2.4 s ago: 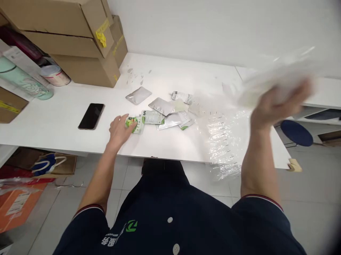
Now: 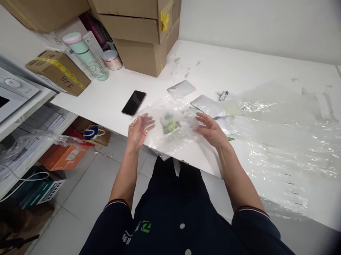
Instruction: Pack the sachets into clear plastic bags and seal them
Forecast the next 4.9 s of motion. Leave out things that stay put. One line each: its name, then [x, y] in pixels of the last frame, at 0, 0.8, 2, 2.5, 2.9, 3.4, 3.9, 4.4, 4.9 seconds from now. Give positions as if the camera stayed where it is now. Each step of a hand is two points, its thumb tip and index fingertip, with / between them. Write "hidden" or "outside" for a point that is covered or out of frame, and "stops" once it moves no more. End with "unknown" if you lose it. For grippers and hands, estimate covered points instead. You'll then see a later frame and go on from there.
green fruit-print sachet: [170, 126] [181, 133] [170, 145] [172, 147] [173, 150] [176, 145] [169, 130] [168, 132] [162, 119]
clear plastic bag: [170, 127] [108, 87] [179, 142] [179, 143] [180, 144] [181, 131] [169, 123] [166, 124] [162, 116]
left hand: [140, 115]/[148, 116] [70, 102]/[93, 89] [165, 163]/[164, 160] [158, 154]/[161, 150] [162, 155]/[165, 151] [166, 146]/[167, 144] [161, 119]/[157, 123] [154, 129]/[162, 127] [144, 117]/[154, 122]
right hand: [196, 126]/[196, 115] [179, 128]/[186, 110] [171, 139]/[166, 131] [169, 142]/[165, 131] [169, 144]/[166, 135] [195, 174]/[186, 146] [182, 122]/[182, 116] [179, 136]/[177, 123] [180, 114]/[180, 119]

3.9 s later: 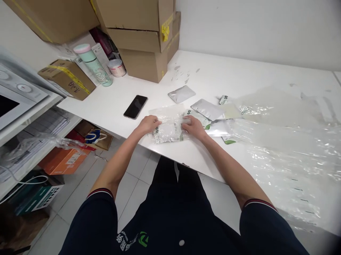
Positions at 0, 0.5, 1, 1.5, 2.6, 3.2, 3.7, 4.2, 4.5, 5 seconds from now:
green fruit-print sachet: [169, 132] [168, 134] [163, 121] [157, 122] [159, 120] [162, 108] stops
clear plastic bag: [169, 125] [167, 126] [163, 118] [157, 122] [159, 118] [163, 106] [161, 107] stops
clear plastic bag: hidden hidden hidden hidden hidden hidden hidden [288, 144] [297, 134] [274, 113]
left hand: [162, 121]/[157, 125] [155, 131]/[162, 130] [144, 119]/[154, 124] [149, 123]/[141, 117] [176, 110]/[172, 113] [167, 107]/[170, 106] [165, 113]/[166, 107] [180, 102]/[175, 98] [177, 97]/[177, 97] unknown
right hand: [182, 124]/[182, 118] [179, 138]/[177, 125] [180, 116]/[181, 121] [165, 108]/[171, 103] [164, 121]/[166, 118] [163, 114]/[163, 111] [214, 129]/[211, 131] [244, 142]/[244, 132] [269, 136]/[263, 130] [262, 138]/[252, 132]

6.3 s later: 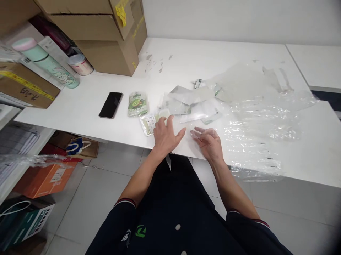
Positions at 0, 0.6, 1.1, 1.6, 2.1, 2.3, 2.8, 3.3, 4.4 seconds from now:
silver sachet of pale green powder: [153, 121] [157, 125] [163, 132] [171, 134] [165, 135] [162, 133] [164, 136] [166, 142] [165, 129]
clear plastic bag: [194, 117] [146, 87] [140, 116] [171, 124] [168, 125] [167, 126] [172, 123] [168, 125] [168, 117]
left hand: [179, 129]/[171, 120] [140, 118]/[141, 120] [145, 129]/[142, 131] [198, 144]/[199, 147] [163, 164]/[162, 163] [156, 155]/[156, 151] [155, 153]/[156, 149] [154, 152]/[154, 152] [150, 133]/[160, 128]
right hand: [200, 135]/[205, 136] [168, 124]/[167, 114] [177, 133]/[168, 130] [184, 136]/[174, 130] [176, 140]/[169, 139] [175, 135]/[167, 135] [170, 154]/[166, 145] [181, 151]/[172, 142] [178, 134]/[170, 127]

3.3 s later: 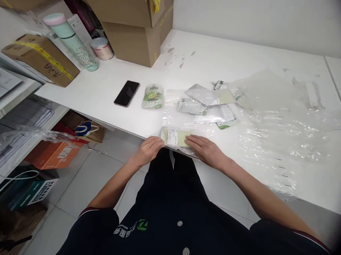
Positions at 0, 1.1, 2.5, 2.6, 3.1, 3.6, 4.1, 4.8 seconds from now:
silver sachet of pale green powder: [178, 138] [179, 125] [177, 134] [176, 137] [172, 143] [176, 132] [163, 89] [166, 82]
clear plastic bag: [184, 122] [183, 114] [181, 131] [180, 134] [174, 141] [176, 132] [163, 89] [166, 82]
left hand: [165, 146]/[165, 146] [162, 127]/[173, 123] [185, 125]/[177, 125] [185, 125]/[176, 127] [183, 136]/[189, 130] [169, 118]/[166, 118] [166, 90]/[162, 89] [168, 80]/[169, 81]
right hand: [192, 150]/[184, 140] [191, 132]/[183, 124] [198, 131]/[199, 127] [197, 131]/[199, 125] [185, 135]/[186, 124] [184, 125]/[181, 125] [173, 113]/[172, 114] [207, 102]/[210, 93]

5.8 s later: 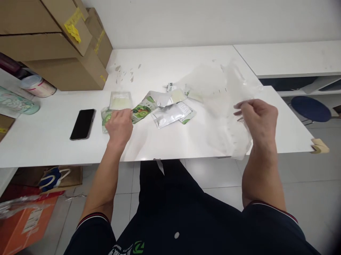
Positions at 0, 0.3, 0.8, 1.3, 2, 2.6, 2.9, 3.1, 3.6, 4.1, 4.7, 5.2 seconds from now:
green and white spouted sachet: [141, 110] [108, 111] [152, 144] [156, 152] [149, 141] [145, 135] [149, 135] [145, 140] [144, 134] [142, 142] [135, 144] [132, 138]
clear plastic bag: [237, 110] [163, 113] [148, 134] [150, 136] [143, 125] [140, 123] [143, 124] [142, 137] [143, 135] [141, 141] [134, 143] [132, 138]
left hand: [129, 113]/[130, 114] [95, 128]/[95, 116] [143, 155]/[145, 146] [155, 169]/[157, 161] [140, 142]/[142, 144] [145, 146]/[145, 133] [134, 143]/[141, 136] [134, 142]/[134, 138] [137, 130]/[134, 125] [147, 127]/[143, 130] [146, 127]/[146, 125] [149, 126]/[147, 130]
right hand: [242, 108]/[234, 108] [155, 119]/[153, 121] [157, 130]/[154, 124] [159, 144]/[157, 140] [160, 137]/[159, 138] [152, 129]/[152, 124] [162, 137]/[156, 130] [160, 134]/[158, 131] [151, 126]/[153, 117] [155, 129]/[155, 123] [148, 127]/[151, 136] [142, 135]/[144, 138]

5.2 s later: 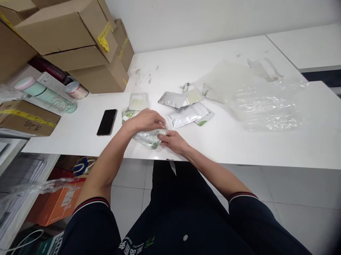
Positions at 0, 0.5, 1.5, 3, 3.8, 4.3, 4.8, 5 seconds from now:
green and white spouted sachet: [149, 137] [151, 123] [151, 128] stops
clear plastic bag: [149, 137] [151, 123] [151, 128] stops
long silver foil sachet: [185, 115] [185, 115] [185, 115] [185, 115] [178, 111] [257, 95] [184, 146] [183, 147]
clear plastic bag: [266, 110] [266, 110] [266, 105] [175, 84] [151, 81] [194, 93] [180, 126] [183, 134]
left hand: [165, 126]/[163, 129] [162, 126]/[165, 121] [181, 129]/[178, 123] [106, 120]/[113, 114] [119, 65]/[118, 77] [173, 134]/[172, 132] [176, 161]/[180, 161] [176, 161]/[175, 163]
right hand: [157, 134]/[160, 137] [156, 134]/[163, 136] [269, 116]/[259, 112] [193, 105]/[189, 104] [187, 114]/[183, 113] [271, 106]/[268, 97] [197, 147]/[188, 145] [198, 152]/[189, 148]

